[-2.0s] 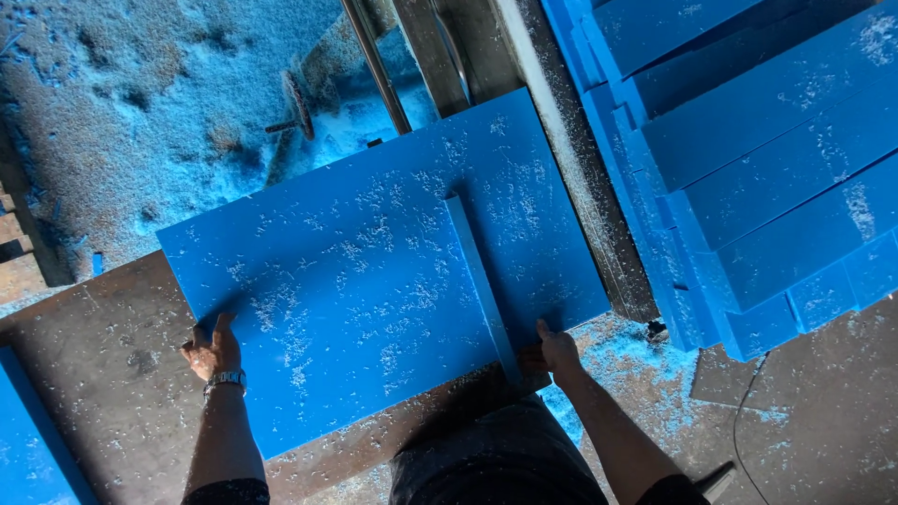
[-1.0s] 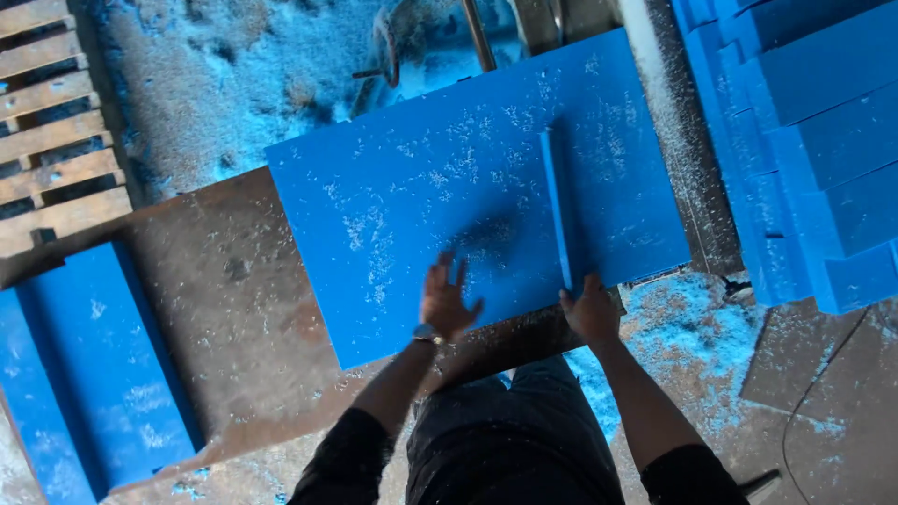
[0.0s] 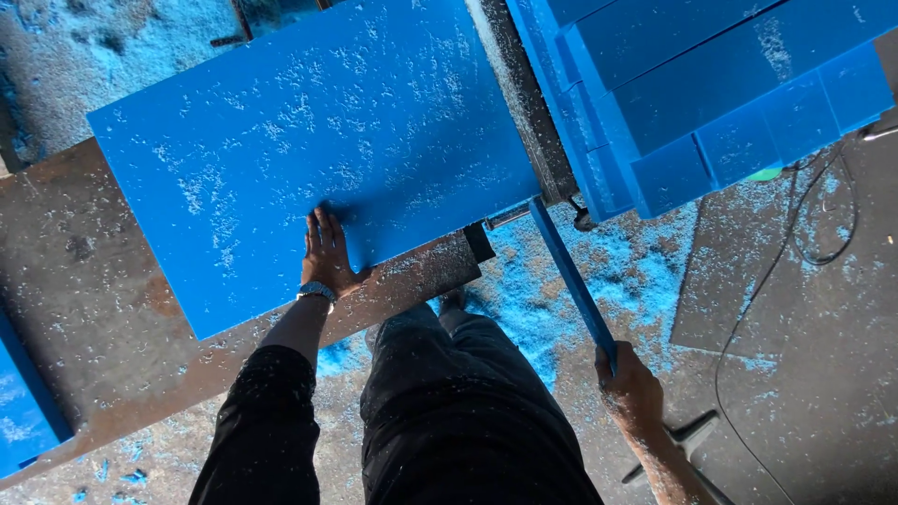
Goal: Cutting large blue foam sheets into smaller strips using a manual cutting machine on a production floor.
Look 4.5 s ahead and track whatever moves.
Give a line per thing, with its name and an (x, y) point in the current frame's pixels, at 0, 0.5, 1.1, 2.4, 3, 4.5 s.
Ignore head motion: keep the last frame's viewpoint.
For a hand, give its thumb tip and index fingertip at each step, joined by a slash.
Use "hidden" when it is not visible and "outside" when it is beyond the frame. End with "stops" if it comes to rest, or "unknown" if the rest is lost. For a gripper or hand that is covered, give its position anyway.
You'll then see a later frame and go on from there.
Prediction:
large blue foam sheet: (320, 151) (313, 143) (320, 144) (314, 134) (304, 129) (297, 126)
thin blue push stick: (575, 286) (571, 277) (571, 270) (570, 256) (568, 241) (563, 213)
left hand: (373, 266)/(331, 216) (369, 266)/(331, 217) (370, 259)/(328, 207) (363, 255)/(325, 203) (360, 247)/(319, 198) (362, 243)/(311, 193)
right hand: (599, 356)/(611, 360) (598, 344)/(612, 348) (597, 342)/(614, 350) (598, 326)/(615, 333) (599, 309)/(616, 315) (604, 277)/(626, 280)

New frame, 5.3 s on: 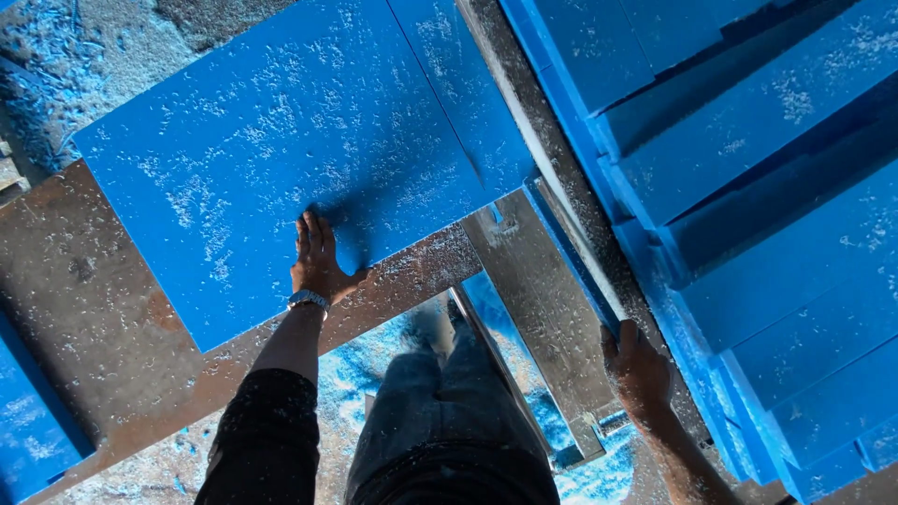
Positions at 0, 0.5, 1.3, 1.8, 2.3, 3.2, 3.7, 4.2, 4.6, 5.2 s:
large blue foam sheet: (309, 143) (279, 171) (265, 147) (289, 159) (310, 144) (316, 145) (316, 145) (316, 145) (316, 145) (275, 105)
thin blue push stick: (572, 260) (555, 224) (351, 179) (350, 158) stops
blue foam strip: (460, 81) (440, 72) (430, 20) (459, 25) outside (159, 271) outside outside stops
brown sliding saw table: (123, 281) (129, 309) (102, 267) (113, 244) (113, 244) (113, 244) (113, 244) (113, 244) (115, 229) (88, 224)
left hand: (365, 274)/(321, 221) (368, 272)/(317, 225) (360, 243)/(307, 207) (352, 258)/(312, 200) (353, 254)/(320, 190) (249, 288)/(135, 273) (59, 315)/outside (42, 279)/outside (250, 124)/(255, 114) (287, 43)/(263, 18)
right hand: (601, 336)/(622, 340) (589, 289)/(612, 294) (409, 278)/(408, 263) (431, 78)/(447, 32) outside (147, 240)/(191, 153) (288, 263)/(305, 240) (404, 270)/(426, 264) (427, 287)/(427, 302) (396, 280)/(403, 268)

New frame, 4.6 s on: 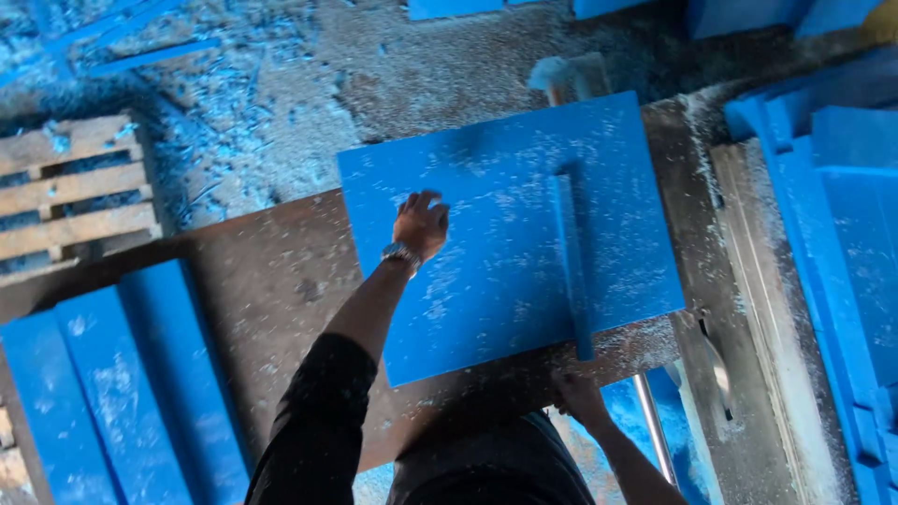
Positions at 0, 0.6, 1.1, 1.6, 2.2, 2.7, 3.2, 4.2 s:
large blue foam sheet: (512, 236) (516, 217) (529, 221) (516, 230) (512, 240) (539, 260) (539, 260) (472, 310)
brown sliding saw table: (334, 309) (321, 316) (292, 304) (286, 337) (301, 322) (261, 381) stops
left hand: (439, 214)/(445, 205) (471, 144)/(450, 121) (475, 145)/(441, 124) (471, 158)/(437, 127) (478, 165)/(446, 129) (459, 245)/(436, 223) (435, 362)/(430, 351) (312, 314)/(285, 321)
right hand: (560, 374)/(556, 389) (563, 374)/(557, 359) (574, 333)/(561, 349) (570, 339)/(565, 334) (564, 351)/(560, 344) (623, 302)/(627, 308) (646, 281)/(669, 255) (596, 391)/(597, 400)

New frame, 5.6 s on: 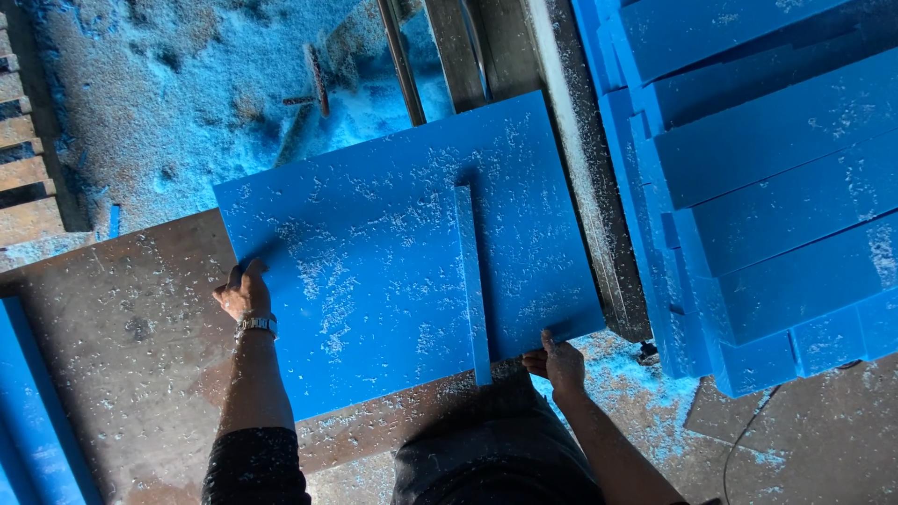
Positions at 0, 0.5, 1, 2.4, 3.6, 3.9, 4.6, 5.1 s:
large blue foam sheet: (414, 255) (420, 254) (424, 250) (496, 273) (501, 257) (500, 254) (503, 247) (504, 242)
thin blue push stick: (473, 285) (473, 285) (473, 285) (648, 392) (645, 377) (645, 373) (644, 366) (644, 354)
brown sliding saw table: (182, 351) (182, 351) (182, 351) (182, 351) (182, 351) (227, 323) stops
left hand: (261, 267)/(258, 258) (264, 266)/(255, 266) (279, 249)/(249, 239) (455, 351)/(432, 302) (455, 345)/(433, 296) (455, 344)/(433, 296) (458, 339)/(434, 289) (458, 334)/(433, 285)
right hand: (545, 329)/(544, 349) (550, 331)/(547, 346) (545, 332)/(550, 335) (691, 481)/(707, 497) (684, 460)/(701, 480) (684, 457)/(701, 475) (683, 450)/(699, 466) (689, 438)/(705, 455)

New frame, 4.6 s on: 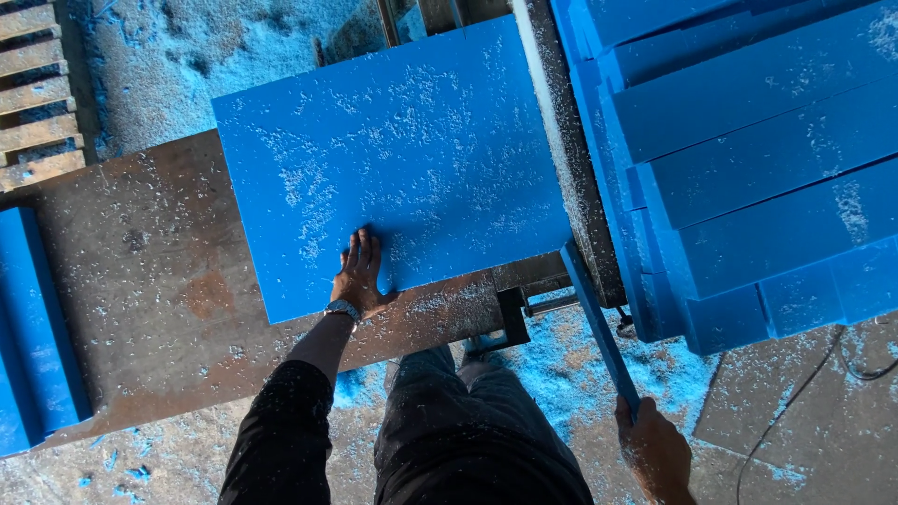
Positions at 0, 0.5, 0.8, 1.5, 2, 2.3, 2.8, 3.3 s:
large blue foam sheet: (393, 170) (390, 163) (385, 165) (383, 159) (385, 160) (384, 161) (359, 164) (375, 159)
thin blue push stick: (602, 332) (604, 320) (604, 311) (604, 289) (607, 273) (606, 280) (601, 268) (603, 208)
blue foam strip: hidden hidden hidden hidden hidden hidden (497, 100) (511, 71)
brown sliding saw table: (184, 258) (185, 263) (186, 265) (191, 267) (197, 274) (199, 271) (206, 265) (239, 265)
left hand: (400, 292)/(374, 239) (399, 286)/(372, 235) (401, 284)/(371, 232) (401, 277)/(370, 225) (404, 278)/(371, 228) (406, 277)/(371, 226) (406, 269)/(372, 221) (402, 263)/(371, 215)
right hand: (618, 408)/(636, 427) (623, 395)/(641, 415) (623, 387)/(642, 404) (629, 364)/(652, 384) (640, 347)/(663, 364) (636, 352)/(661, 370) (627, 340)/(650, 358) (623, 273)/(647, 294)

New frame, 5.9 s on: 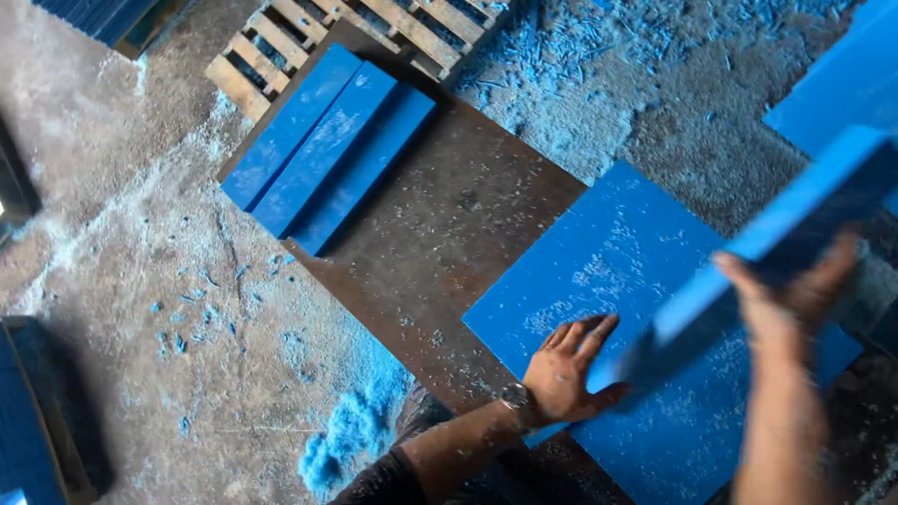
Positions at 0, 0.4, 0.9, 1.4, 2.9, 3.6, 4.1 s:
large blue foam sheet: (652, 330) (652, 330) (652, 330) (652, 330) (680, 305) (667, 315) (623, 321)
blue foam strip: (744, 267) (444, 243) (416, 169) (386, 165) stops
brown sliding saw table: (477, 250) (477, 250) (477, 250) (510, 237) (496, 210) (474, 227) (450, 233)
left hand: (622, 383)/(612, 315) (444, 271)/(461, 223) (430, 211)/(411, 151) (429, 199)/(418, 177) (686, 244)/(690, 200) (658, 260)/(660, 210) (515, 264)/(495, 232)
right hand: (726, 267)/(851, 237) (475, 220)/(516, 230) (543, 361)/(551, 366) (574, 411)/(569, 424) (572, 443)/(575, 434) (562, 429)/(546, 459) (602, 476)/(560, 485)

